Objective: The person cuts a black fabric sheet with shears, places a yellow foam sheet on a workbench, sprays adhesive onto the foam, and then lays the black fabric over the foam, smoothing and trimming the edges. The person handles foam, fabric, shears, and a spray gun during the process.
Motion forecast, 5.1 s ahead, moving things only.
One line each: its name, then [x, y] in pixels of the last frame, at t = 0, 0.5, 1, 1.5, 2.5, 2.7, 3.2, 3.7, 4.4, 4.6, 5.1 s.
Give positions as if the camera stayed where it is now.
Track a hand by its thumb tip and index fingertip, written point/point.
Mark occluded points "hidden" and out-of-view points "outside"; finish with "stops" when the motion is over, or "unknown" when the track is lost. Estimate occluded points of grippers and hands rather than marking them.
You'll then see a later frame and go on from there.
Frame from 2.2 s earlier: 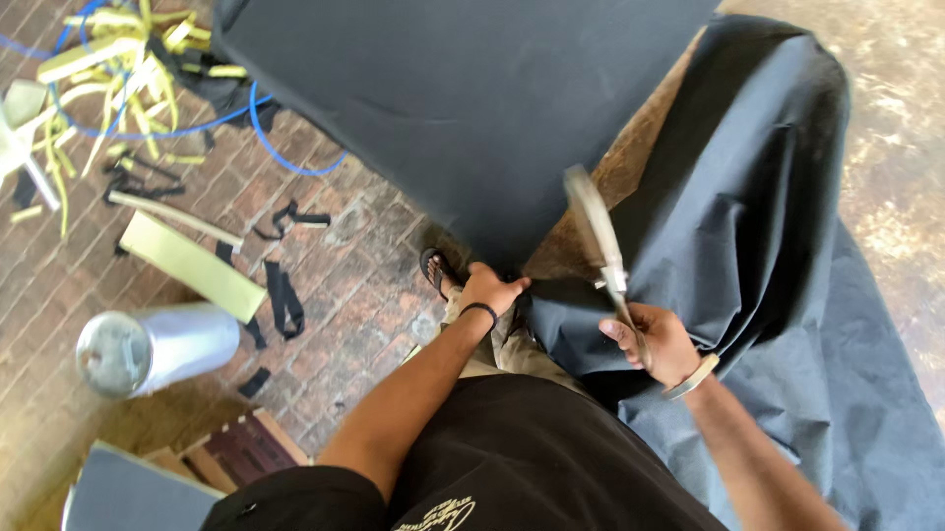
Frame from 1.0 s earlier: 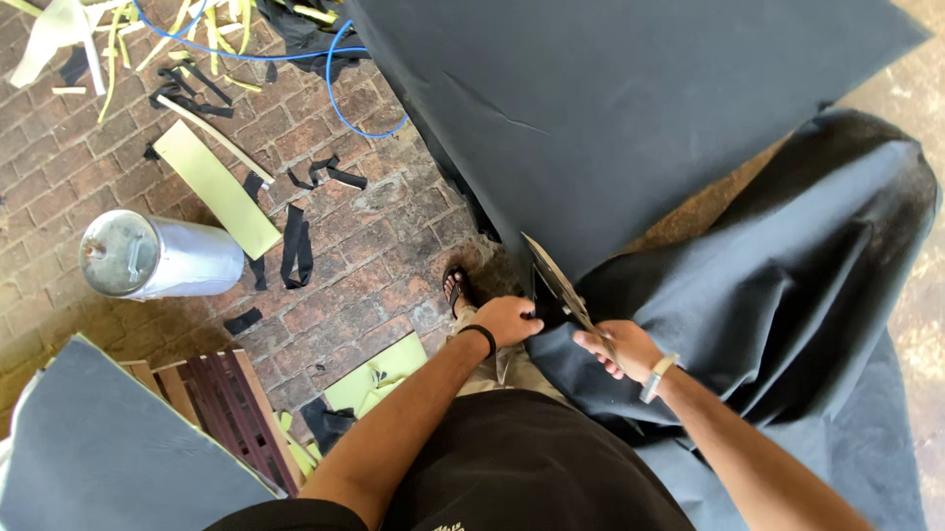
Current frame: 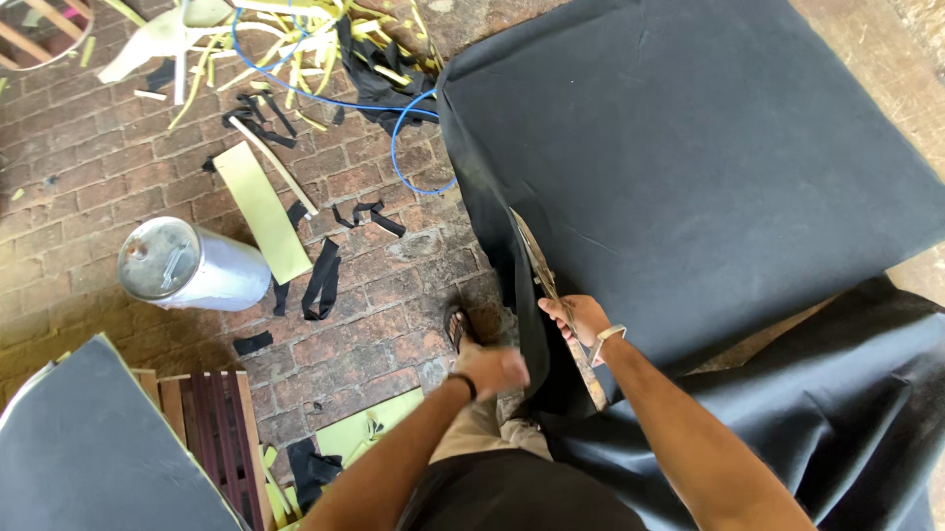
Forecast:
large metal shears: [545, 280] [537, 251] [519, 221] [467, 133] [466, 85] [445, 100] [400, 140] [420, 71] [519, 42] [541, 37] [567, 47]
large crumpled black fabric sheet: [805, 413] [766, 349] [744, 315] [754, 223] [749, 436] [748, 461] stops
wide black fabric strip: hidden hidden hidden hidden hidden hidden hidden hidden [531, 30] [552, 21] [580, 3]
left hand: [526, 377]/[523, 376] [511, 237]/[503, 229] [493, 238]/[487, 236] [454, 243]/[442, 240] [434, 97]/[434, 108] [441, 92]/[439, 102] [458, 83]/[459, 83] [449, 74]/[449, 74] [426, 56]/[433, 55] [426, 42]/[437, 47] [551, 23]/outside
right hand: [539, 302]/[554, 321] [536, 284]/[543, 295] [517, 246]/[528, 265] [462, 151]/[479, 173] [445, 104]/[448, 124] [415, 118]/[415, 139] [368, 144]/[370, 166] [396, 70]/[382, 89] [504, 39]/[487, 64] [528, 32]/[510, 58] [544, 42]/[528, 59]

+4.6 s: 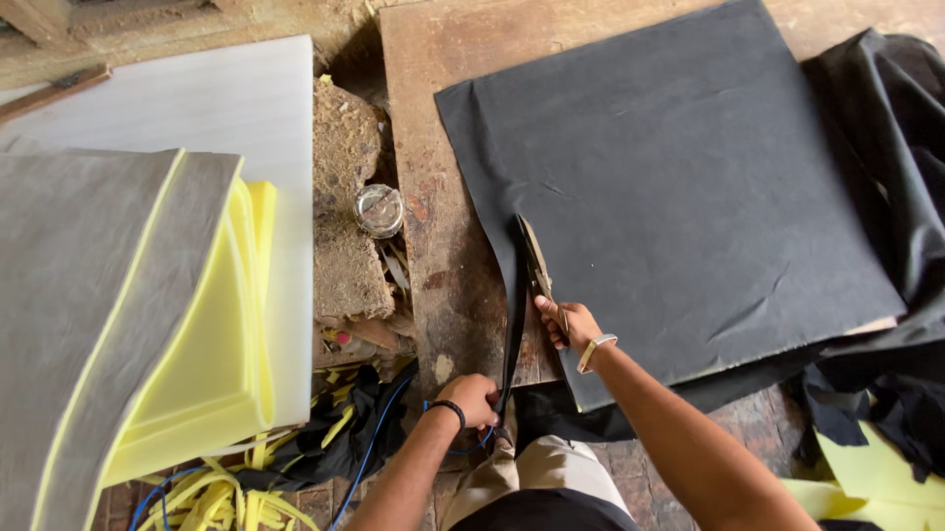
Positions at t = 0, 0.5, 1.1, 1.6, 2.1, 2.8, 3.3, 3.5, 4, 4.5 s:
large metal shears: [542, 283] [540, 257] [532, 238] [520, 193] [488, 111] [601, 297] [644, 421] [724, 497] outside [890, 438]
square black fabric-covered foam panel: [679, 199] [679, 199] [679, 199] [679, 199] [679, 199] [679, 199] [679, 199] [679, 199] [678, 232] [846, 293]
wide black fabric strip: [505, 265] [505, 233] [498, 224] [495, 214] [485, 193] [513, 221] [550, 358] [595, 420] outside hidden
left hand: [492, 421]/[491, 407] [515, 268]/[507, 222] [525, 291]/[508, 233] [525, 289]/[511, 231] [515, 275]/[499, 220] [530, 272]/[527, 231] [587, 462]/[612, 438] [598, 512]/[630, 489] [579, 365]/[565, 363] [712, 421]/[701, 413]
right hand: [538, 296]/[547, 322] [532, 280]/[539, 302] [525, 262]/[534, 286] [513, 209]/[518, 233] [477, 125]/[488, 148] [593, 328]/[601, 351] [610, 448]/[595, 457] [670, 503]/[659, 507] outside [864, 459]/[827, 465]

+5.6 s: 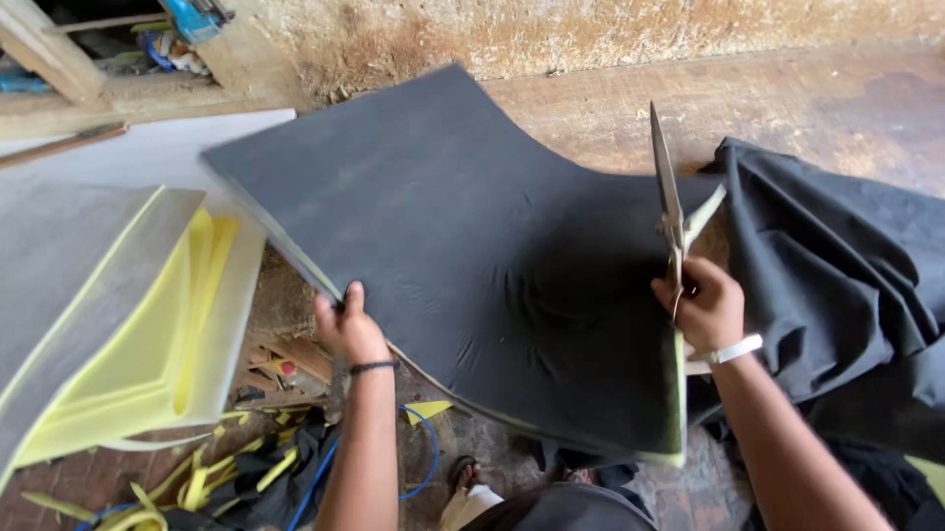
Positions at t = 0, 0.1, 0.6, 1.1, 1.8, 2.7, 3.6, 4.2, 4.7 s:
large metal shears: [672, 218] [687, 175] [602, 316] [562, 386] [579, 370] [567, 391] [564, 383] [532, 364] [502, 345]
square black fabric-covered foam panel: [472, 258] [492, 247] [540, 231] stops
thin black fabric strip: hidden hidden hidden hidden hidden hidden hidden [498, 366] [478, 352]
left hand: [357, 281]/[346, 283] [382, 316]/[366, 315] [489, 379]/[489, 387] [468, 338]/[466, 341] [541, 371]/[541, 374] [494, 355]/[496, 357] [500, 356]/[501, 360] [498, 365]/[499, 369] [480, 372]/[480, 371]
right hand: [655, 284]/[670, 268] [678, 236]/[696, 226] [608, 355]/[613, 360] [576, 410]/[586, 430] [601, 402]/[599, 410] [589, 413]/[601, 426] [590, 403]/[604, 418] [549, 382]/[568, 395] [519, 360]/[540, 375]

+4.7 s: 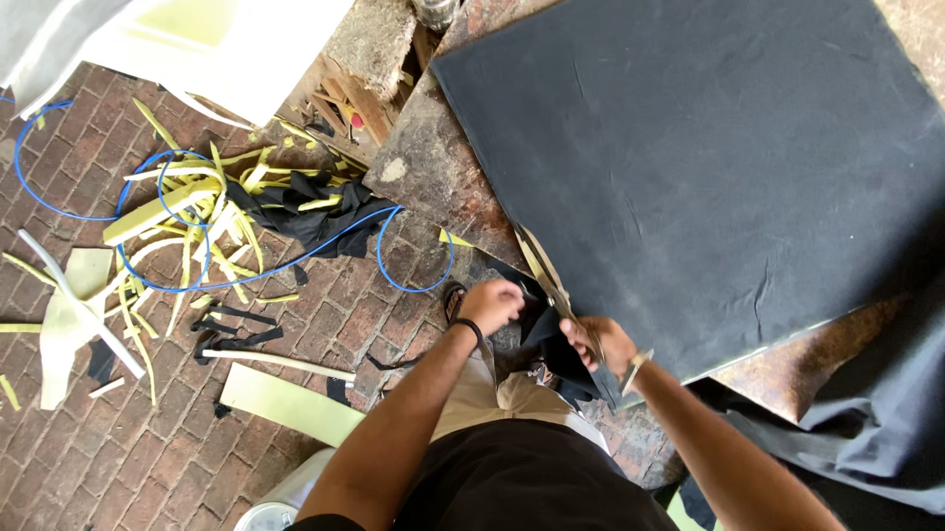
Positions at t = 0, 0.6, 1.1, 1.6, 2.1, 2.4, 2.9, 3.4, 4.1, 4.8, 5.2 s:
large metal shears: [557, 295] [557, 294] [560, 291] [546, 277] [551, 283] [540, 263] [512, 212] [491, 173] [418, 91] [389, 58] [360, 15]
thin black fabric strip: [529, 279] [516, 248] [516, 245] [512, 257] [510, 237] [507, 240] [499, 226] [473, 197] [417, 164] [327, 161] [347, 162]
left hand: [519, 302]/[520, 300] [513, 231]/[513, 235] [513, 235]/[513, 236] [506, 257]/[507, 254] [503, 217]/[505, 220] [500, 216]/[502, 221] [493, 221]/[494, 227] [474, 223]/[475, 227] [412, 227]/[414, 231] [297, 188]/[311, 196] [303, 179]/[311, 188]
right hand: [564, 321]/[574, 346] [560, 329]/[573, 347] [569, 320]/[574, 340] [556, 310]/[570, 332] [568, 316]/[576, 341] [549, 292]/[560, 313] [519, 237]/[535, 262] [498, 200]/[515, 225] [432, 126]/[449, 154] [391, 85]/[405, 112] [357, 50]/[352, 51]

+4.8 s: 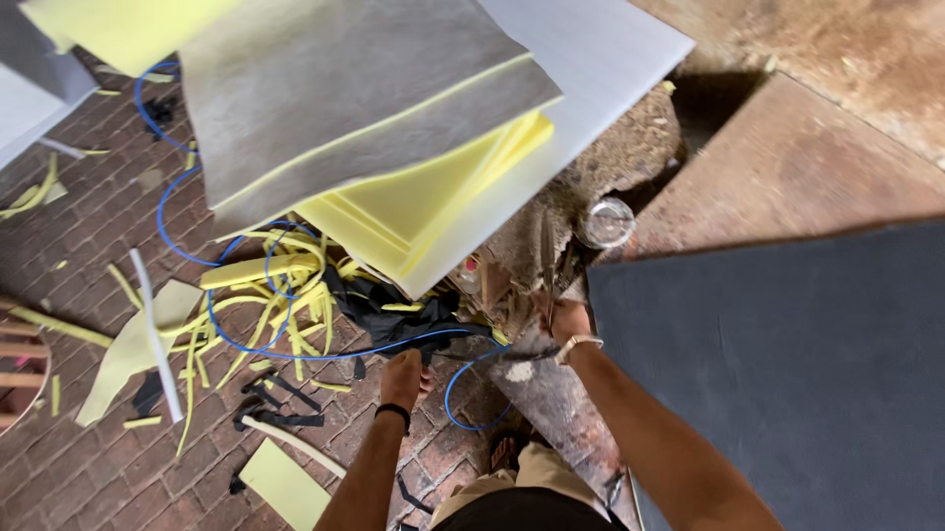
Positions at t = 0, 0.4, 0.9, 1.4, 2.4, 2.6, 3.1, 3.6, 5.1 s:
large metal shears: [548, 280] [532, 231] [510, 209] [510, 209] [510, 209] [510, 209] hidden hidden hidden
square black fabric-covered foam panel: [790, 383] [790, 383] [790, 383] [790, 383] [742, 455] [742, 478] outside outside outside
thin black fabric strip: [450, 336] [468, 342] [469, 312] [516, 326] hidden hidden hidden hidden hidden
left hand: [414, 354]/[424, 366] [423, 347]/[426, 357] [419, 313]/[433, 299] [497, 354]/[502, 354] [606, 320]/[610, 312] [651, 361]/[662, 324] outside outside outside
right hand: [535, 292]/[539, 315] [513, 248]/[506, 244] [554, 397]/[551, 391] outside outside outside outside outside outside

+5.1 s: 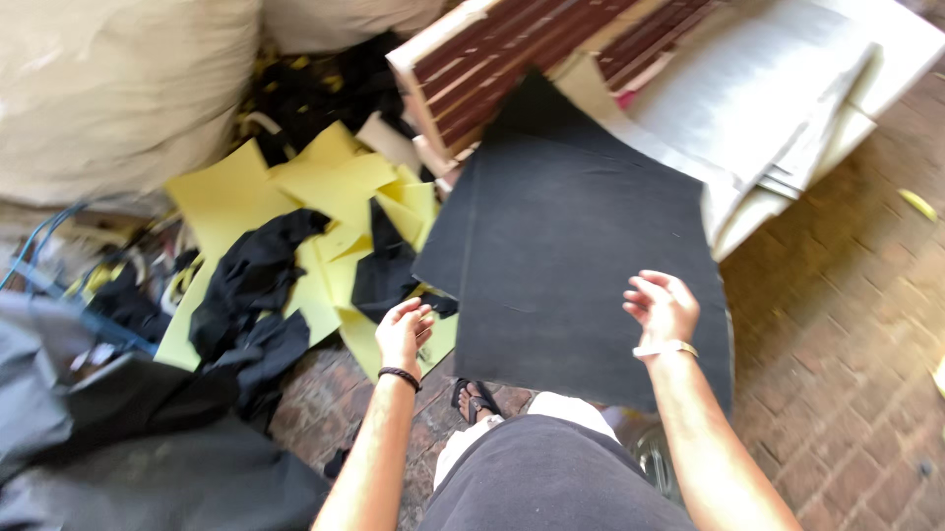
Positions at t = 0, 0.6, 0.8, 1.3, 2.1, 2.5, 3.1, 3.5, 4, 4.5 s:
left hand: [417, 314]/[418, 302] [369, 458]/[365, 447] outside outside outside outside outside outside outside outside
right hand: [641, 281]/[645, 275] [505, 289]/[500, 284] [439, 337]/[433, 333] outside outside outside outside outside outside unknown

